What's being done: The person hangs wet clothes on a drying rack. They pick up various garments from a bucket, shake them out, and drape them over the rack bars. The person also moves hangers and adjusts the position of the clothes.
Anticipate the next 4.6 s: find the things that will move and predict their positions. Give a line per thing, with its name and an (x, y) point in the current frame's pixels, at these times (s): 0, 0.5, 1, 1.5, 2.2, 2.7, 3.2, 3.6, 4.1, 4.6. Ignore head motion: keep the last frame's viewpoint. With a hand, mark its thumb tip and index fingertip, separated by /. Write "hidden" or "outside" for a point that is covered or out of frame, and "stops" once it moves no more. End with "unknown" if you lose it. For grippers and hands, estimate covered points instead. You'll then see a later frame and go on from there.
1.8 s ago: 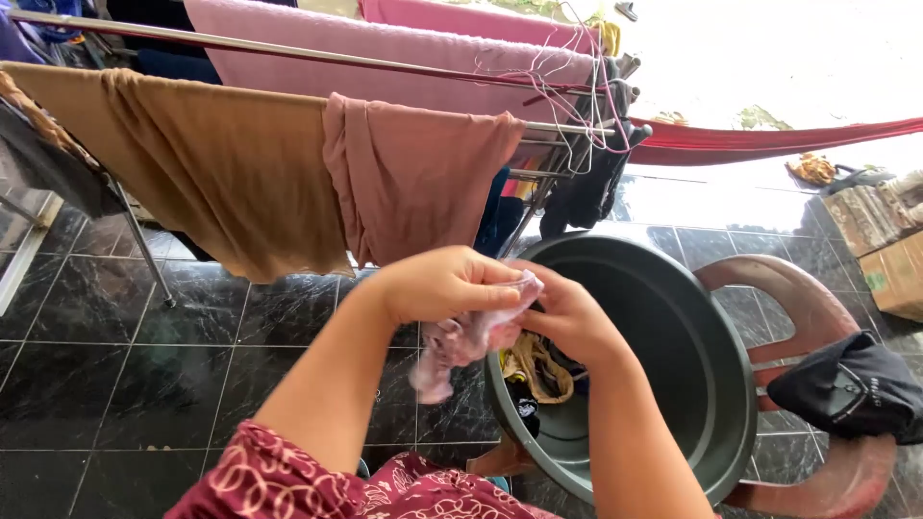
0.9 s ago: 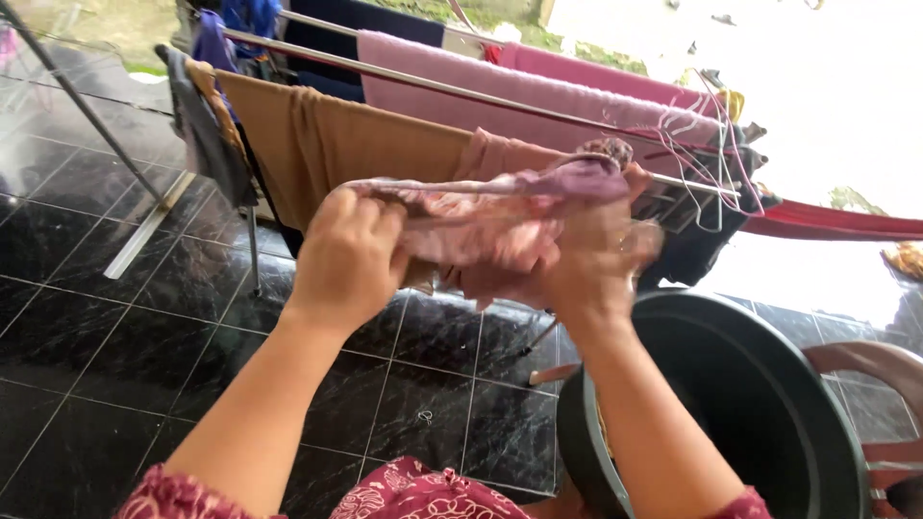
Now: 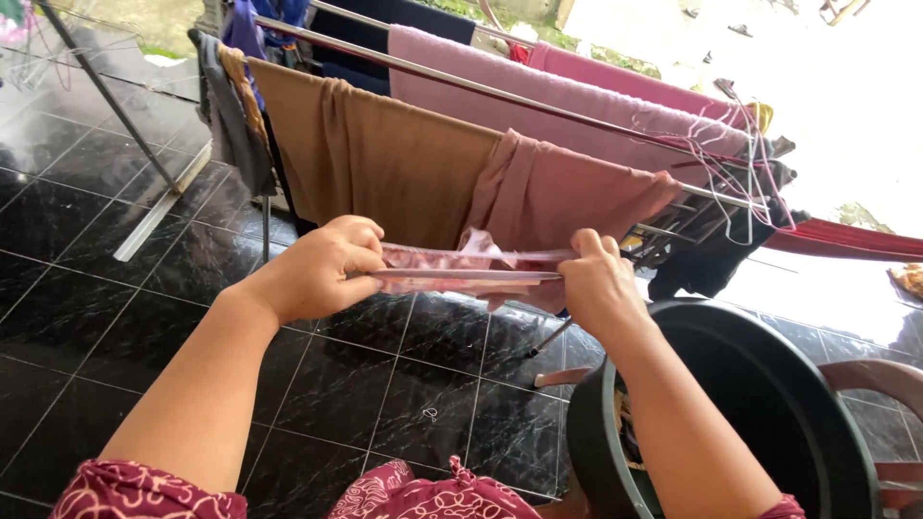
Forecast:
pink floral underwear: (469, 270) (357, 304) (326, 118) outside outside outside (302, 12) (302, 13) (315, 12) outside
left hand: (381, 277)/(368, 290) (274, 266)/(277, 259) (219, 99)/(229, 97) outside outside outside (244, 16)/(247, 2) (250, 42)/(241, 18) (219, 20)/(228, 16) (228, 17)/(233, 46)
right hand: (571, 293)/(566, 290) (463, 269)/(464, 247) (432, 158)/(428, 135) outside outside (390, 14)/(392, 14) (398, 58)/(403, 43) (380, 56)/(384, 62) (391, 54)/(396, 63) (355, 39)/(359, 34)

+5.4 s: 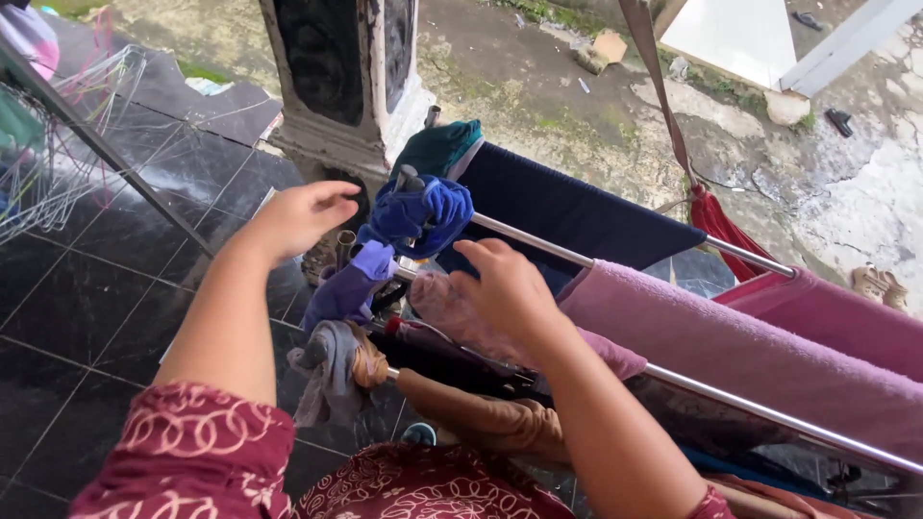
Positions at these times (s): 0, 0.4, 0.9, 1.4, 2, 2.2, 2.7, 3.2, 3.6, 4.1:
blue underwear with red tag: (421, 213) (415, 214) (335, 78) (308, 167) (245, 138) (281, 176) (330, 143) (283, 177) (281, 156) (338, 180)
left hand: (356, 204)/(354, 192) (388, 231)/(387, 217) (338, 159)/(340, 137) (236, 120)/(246, 117) (128, 91)/(139, 95) (180, 121)/(192, 108) (285, 199)/(252, 141) (189, 127)/(200, 140) (216, 139)/(221, 134) (309, 231)/(313, 229)
right hand: (458, 279)/(455, 243) (440, 210)/(448, 203) outside (402, 142)/(413, 125) (381, 162)/(373, 167) (394, 160)/(396, 166) (411, 189)/(410, 163) (345, 178)/(339, 135) (360, 101)/(366, 80) (432, 178)/(416, 165)

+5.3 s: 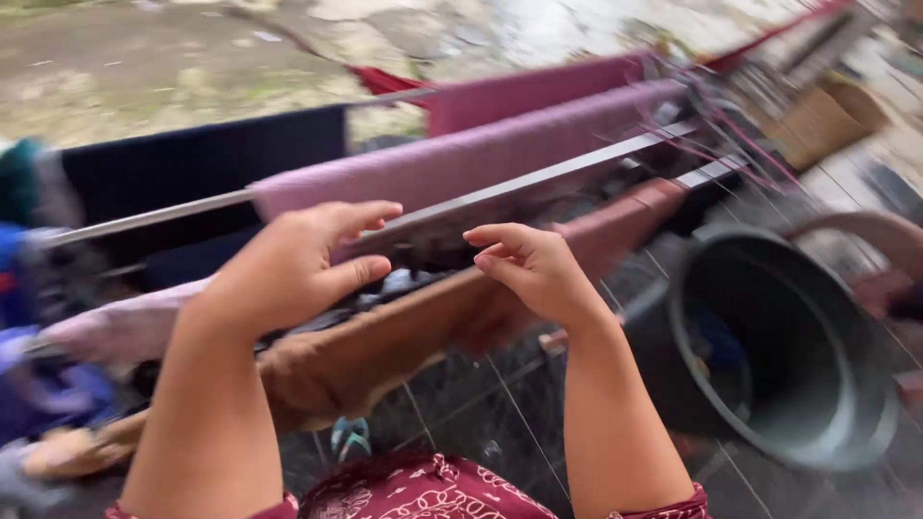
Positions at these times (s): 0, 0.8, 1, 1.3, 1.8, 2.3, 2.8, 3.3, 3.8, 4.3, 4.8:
gray underwear: hidden (677, 329) (677, 329) (677, 329) (677, 329) (713, 325) (813, 344) (832, 395) outside (849, 375) (817, 399)
pale yellow-orange underwear: hidden (671, 361) (671, 361) (671, 361) (672, 360) (717, 369) (782, 382) (782, 382) (782, 382) (782, 382) hidden
left hand: (387, 267)/(402, 211) (754, 423)/(758, 402) (737, 375)/(739, 366) (706, 344)/(704, 343) (704, 340)/(697, 341) (730, 338)/(719, 329) (827, 356)/(825, 346) (836, 427)/(805, 409) outside (848, 352)/(836, 343) (849, 358)/(834, 348)
right hand: (481, 259)/(469, 238) (810, 464)/(797, 447) (803, 427)/(792, 416) (765, 380)/(755, 378) (692, 356)/(690, 360) (728, 332)/(723, 328) (901, 338)/(908, 322) outside outside outside outside

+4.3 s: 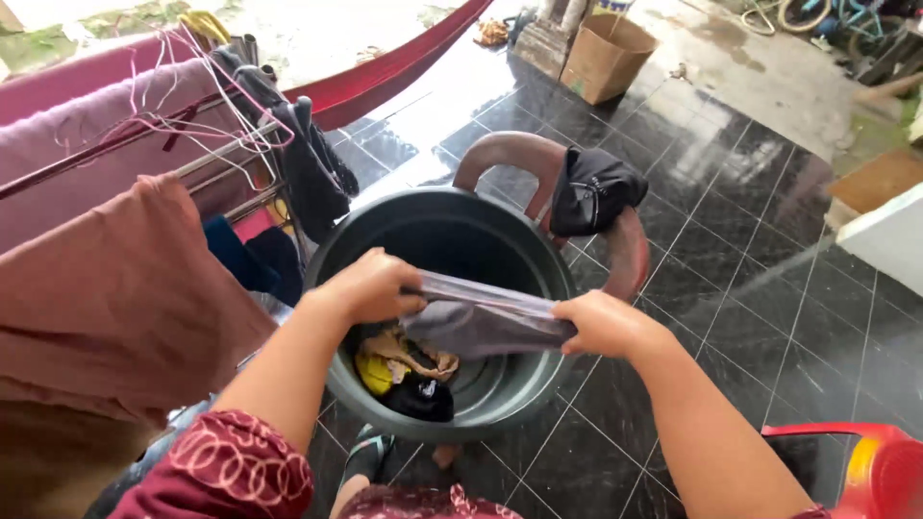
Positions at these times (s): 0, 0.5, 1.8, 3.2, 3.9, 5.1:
gray underwear: (483, 317) (431, 360) (52, 511) outside outside hidden
left hand: (424, 302)/(423, 294) (374, 317)/(369, 309) outside outside outside (145, 406)/(171, 362)
right hand: (567, 355)/(557, 329) (520, 371)/(514, 363) outside outside outside (215, 381)/(220, 369)

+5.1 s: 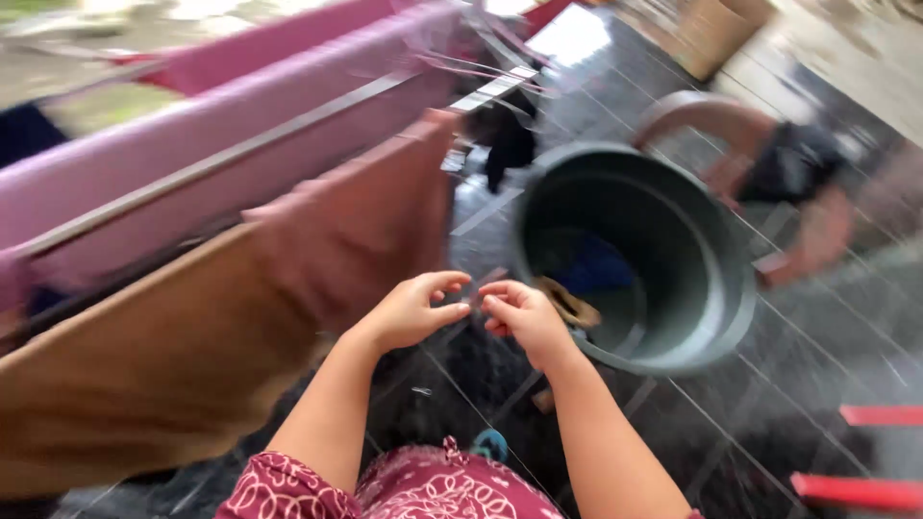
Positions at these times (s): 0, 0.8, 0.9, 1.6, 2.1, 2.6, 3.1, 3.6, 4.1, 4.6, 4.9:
pale yellow-orange underwear: (565, 303) (565, 303) (565, 303) (548, 288) (579, 233) (595, 299) (613, 300) (432, 353) (241, 474) outside outside
left hand: (466, 310)/(468, 278) (576, 275)/(575, 268) (573, 272)/(572, 268) (560, 269)/(548, 276) (594, 235)/(586, 222) (590, 276)/(589, 280) (524, 267)/(531, 274) (346, 292)/(355, 301) outside outside outside
right hand: (486, 300)/(481, 291) (624, 307)/(621, 311) (598, 312)/(597, 317) (567, 279)/(567, 282) (614, 241)/(608, 237) (638, 294)/(638, 281) (748, 288)/(765, 272) (519, 339)/(498, 307) (307, 391)/(278, 343) outside outside

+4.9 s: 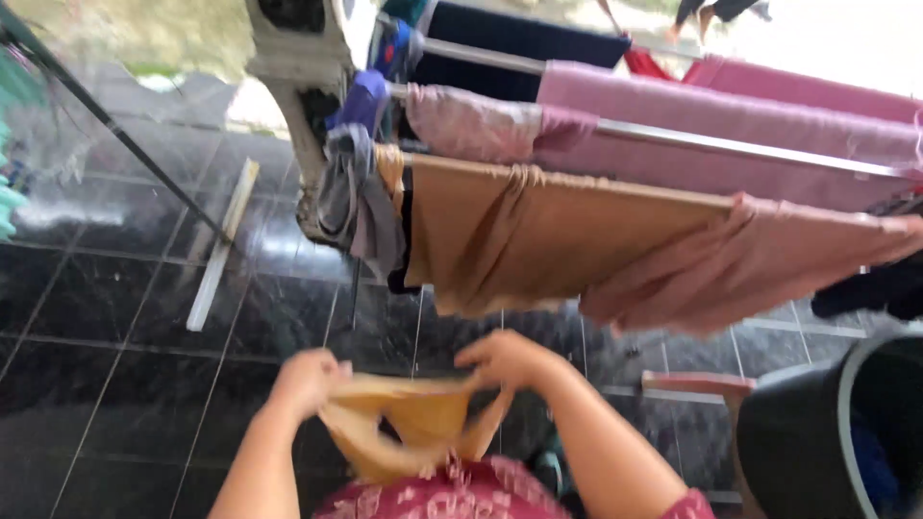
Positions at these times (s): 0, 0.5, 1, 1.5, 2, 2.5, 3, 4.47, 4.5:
pink floral underwear: (498, 127) (498, 127) (498, 127) (498, 127) (498, 127) (488, 135) (504, 128) (518, 121) (518, 121)
pale yellow-orange underwear: (411, 421) (415, 296) (418, 298) (433, 285) (473, 206) (464, 244) (469, 232) (591, 318) (593, 325)
large brown cloth: (534, 238) (534, 238) (534, 238) (539, 223) (559, 215) (552, 214) (547, 211) (549, 222) (549, 222)
left hand: (343, 372)/(337, 381) (367, 307)/(372, 310) (429, 298)/(424, 304) (466, 200)/(427, 190) (417, 144)/(399, 135) (452, 170)/(438, 153) (457, 182)/(438, 151) (553, 311)/(586, 275) (555, 314)/(589, 279)
right hand: (479, 372)/(458, 363) (423, 309)/(416, 277) (453, 297)/(437, 270) (623, 214)/(637, 181) (678, 198)/(683, 192) (585, 147)/(584, 111) (603, 146)/(595, 134) (575, 314)/(578, 303) (579, 316)/(581, 306)

